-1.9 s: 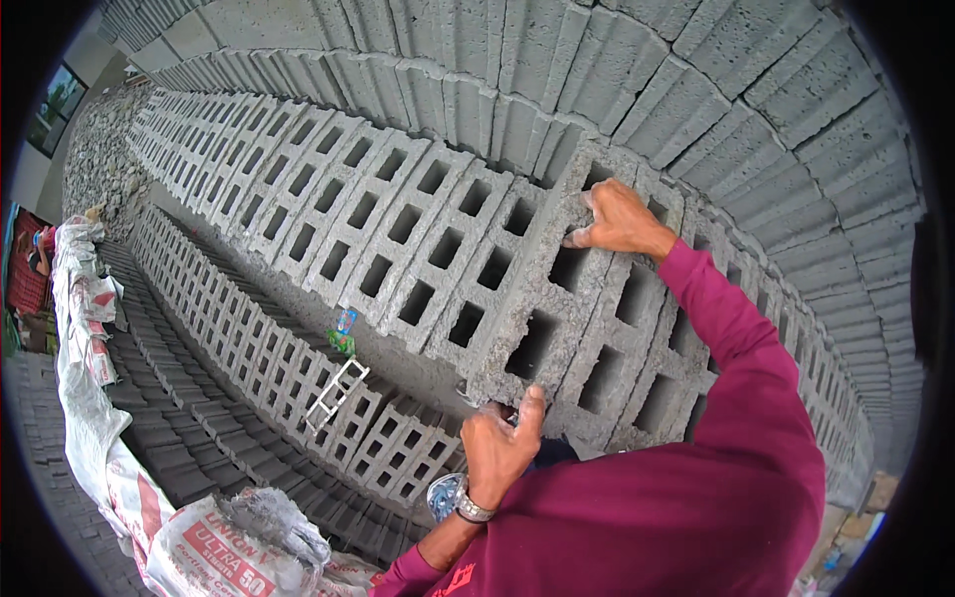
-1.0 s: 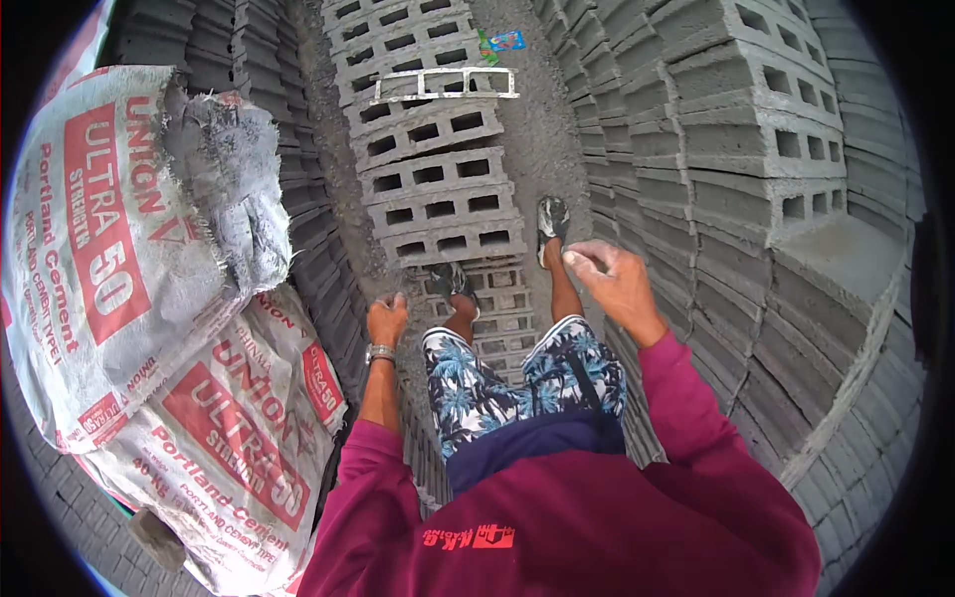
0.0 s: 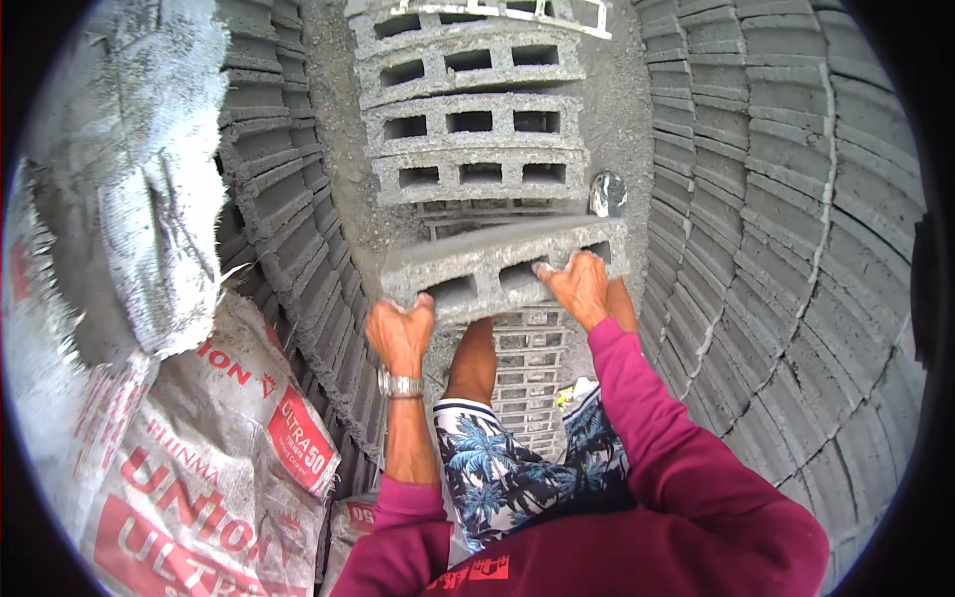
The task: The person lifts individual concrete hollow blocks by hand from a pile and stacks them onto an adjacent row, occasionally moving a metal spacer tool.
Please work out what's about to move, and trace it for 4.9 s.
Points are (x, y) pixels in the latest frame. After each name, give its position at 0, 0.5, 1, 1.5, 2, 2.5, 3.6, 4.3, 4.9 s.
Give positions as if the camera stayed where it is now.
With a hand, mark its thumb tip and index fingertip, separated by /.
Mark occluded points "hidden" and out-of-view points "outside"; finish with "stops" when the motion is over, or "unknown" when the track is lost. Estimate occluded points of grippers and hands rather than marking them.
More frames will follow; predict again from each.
concrete hollow block: (504, 272) (764, 543) hidden hidden hidden hidden hidden hidden hidden
concrete hollow block: (480, 173) (480, 173) (480, 173) (480, 173) (480, 173) (480, 173) (499, 227) hidden hidden
left hand: (418, 299)/(394, 313) outside unknown
right hand: (537, 270)/(564, 276) (786, 504)/(816, 450) unknown

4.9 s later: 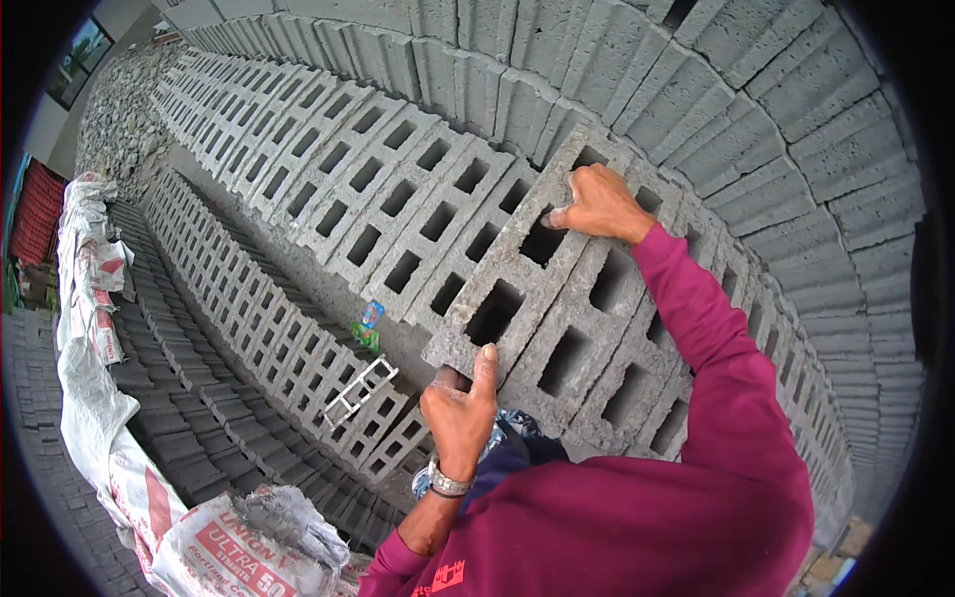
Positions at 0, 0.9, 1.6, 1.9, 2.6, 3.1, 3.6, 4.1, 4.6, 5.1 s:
concrete hollow block: (410, 433) (410, 433) (405, 445) (414, 448) (332, 470) (400, 242) (474, 216) (476, 177) stops
left hand: (487, 350)/(465, 401) (387, 504)/(388, 510) (380, 467)/(380, 476) (396, 481)/(397, 492) (333, 540)/(338, 538) (336, 368)/(338, 418) (407, 309)/(393, 359) (323, 412)/(337, 406) (323, 429)/(331, 429) (347, 456)/(345, 460)
right hand: (558, 223)/(588, 208) (388, 414)/(391, 396) (402, 442)/(421, 434) (419, 440)/(431, 433) (340, 464)/(354, 440) (429, 217)/(464, 194) (492, 199)/(529, 184) (546, 225)/(582, 203) (631, 402)/(660, 388) (608, 403)/(639, 387)

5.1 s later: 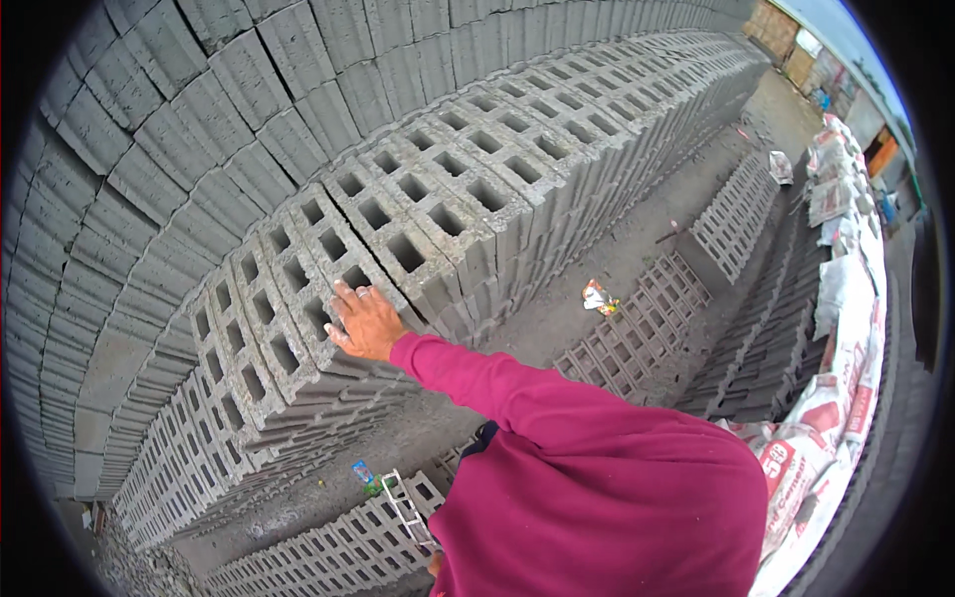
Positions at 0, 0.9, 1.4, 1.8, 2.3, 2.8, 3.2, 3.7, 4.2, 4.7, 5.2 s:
left hand: (432, 537)/(438, 540) (428, 500)/(434, 502) (440, 502)/(447, 505) (447, 516)/(453, 518) (470, 536)/(476, 536) (507, 532)/(513, 530) (502, 534)/(506, 534) (516, 522)/(521, 522) stops
right hand: (332, 329)/(339, 300) (324, 345)/(327, 306) (328, 349)/(329, 304) (326, 347)/(327, 304) (332, 348)/(329, 308) (343, 334)/(335, 294) (337, 333)/(328, 295) (339, 324)/(329, 286) stops

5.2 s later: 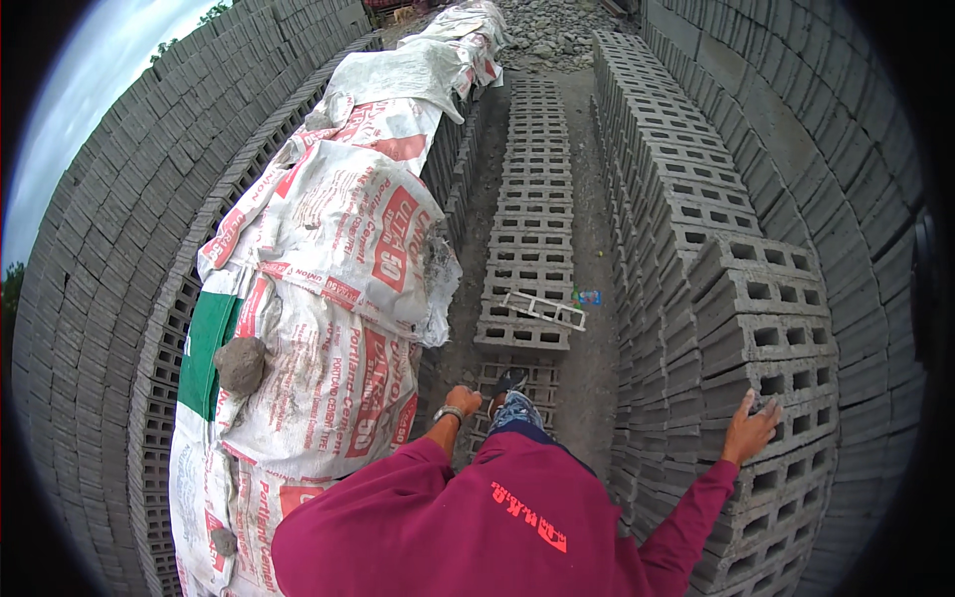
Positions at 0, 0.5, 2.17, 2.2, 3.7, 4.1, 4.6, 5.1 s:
white metal ladder-shaped spacer tool: (543, 310) (543, 310) (543, 310) (543, 310) (543, 310) (543, 310) (543, 313) (567, 285)
left hand: (479, 394)/(472, 397) (480, 394)/(470, 394) (473, 394)/(467, 398) (473, 393)/(467, 397) (485, 326)/(481, 330) (512, 343)/(511, 348) (555, 353)/(551, 359) (570, 348)/(554, 351)
right hand: (753, 393)/(776, 400) (754, 394)/(776, 402) (750, 391)/(774, 400) (750, 391)/(774, 399) (639, 323)/(645, 326) (572, 339)/(576, 340) (571, 337)/(571, 325) (582, 308)/(592, 314)

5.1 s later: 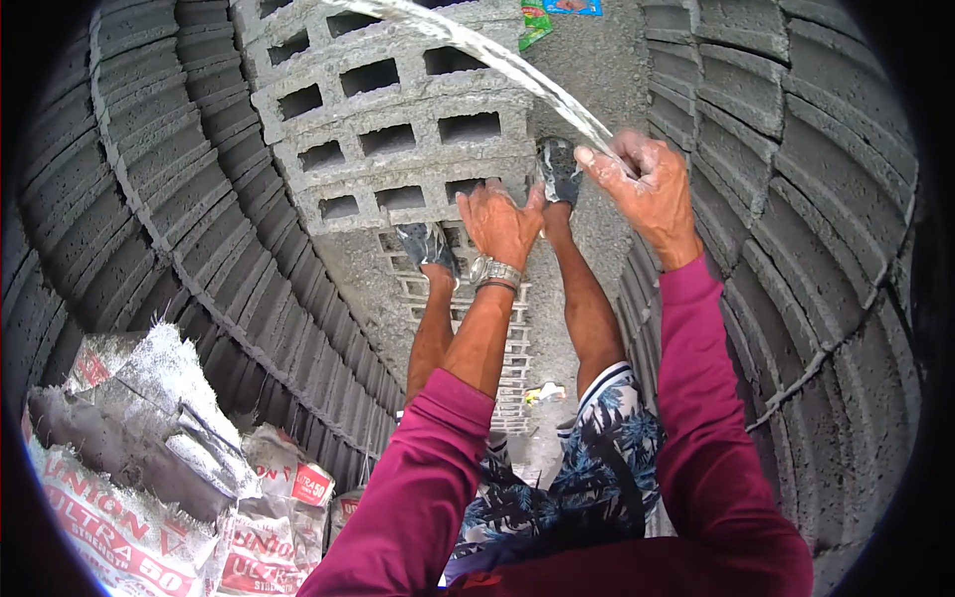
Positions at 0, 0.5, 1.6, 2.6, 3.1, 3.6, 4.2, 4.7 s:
concrete hollow block: (398, 199) (390, 217) (394, 223) (399, 206) stops
concrete hollow block: (386, 140) (386, 140) (386, 140) (374, 145) (379, 161) (388, 150) stops
white metal ladder-shaped spacer tool: (500, 60) (630, 81) (594, 94) (644, 59) (616, 40) (645, 21) (665, 6) outside
left hand: (541, 189)/(500, 189) (502, 217)/(468, 232) (492, 245)/(460, 265) (523, 127)/(487, 142) (494, 168)/(453, 195) (514, 158)/(479, 162) (510, 68)/(475, 91) (524, 77)/(493, 87)
right hand: (576, 147)/(609, 152) (605, 106)/(594, 131) (561, 130)/(553, 143) (608, 93)/(599, 114) (589, 42)/(576, 58) (598, 49)/(589, 70) (611, 29)/(599, 47) outside

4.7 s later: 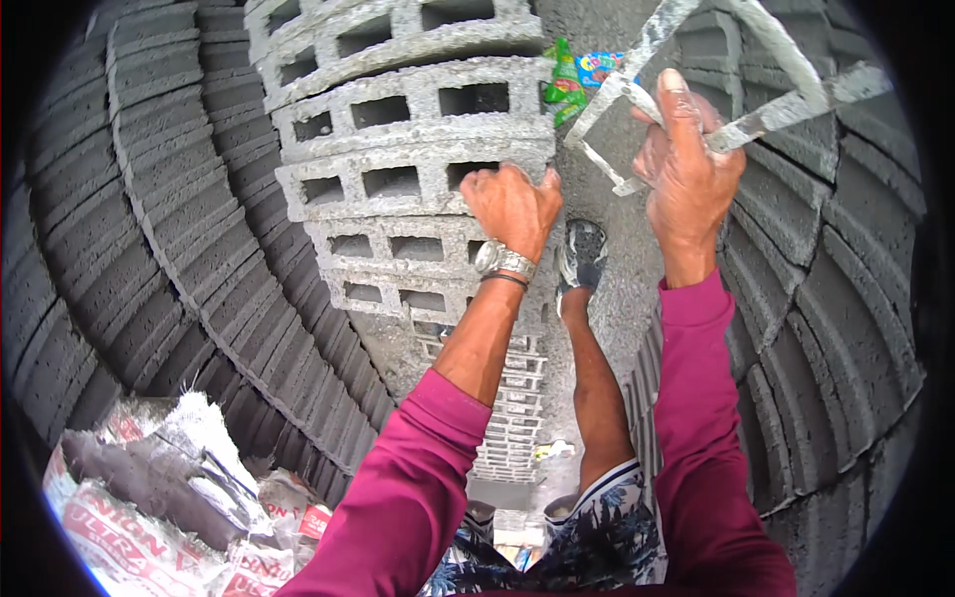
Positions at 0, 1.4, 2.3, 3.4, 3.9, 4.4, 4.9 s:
white metal ladder-shaped spacer tool: (731, 67) (423, 39) (261, 87) (763, 32) outside (272, 117) outside
left hand: (550, 176)/(518, 186) (558, 177)/(528, 181) (570, 168)/(542, 156) (539, 197)/(508, 208) (569, 179)/(538, 177) (562, 173)/(545, 169) (567, 185)/(539, 184)
right hand: (664, 80)/(644, 95) (387, 52)/(408, 100) (252, 119)/(287, 122) (671, 119)/(648, 158) unknown

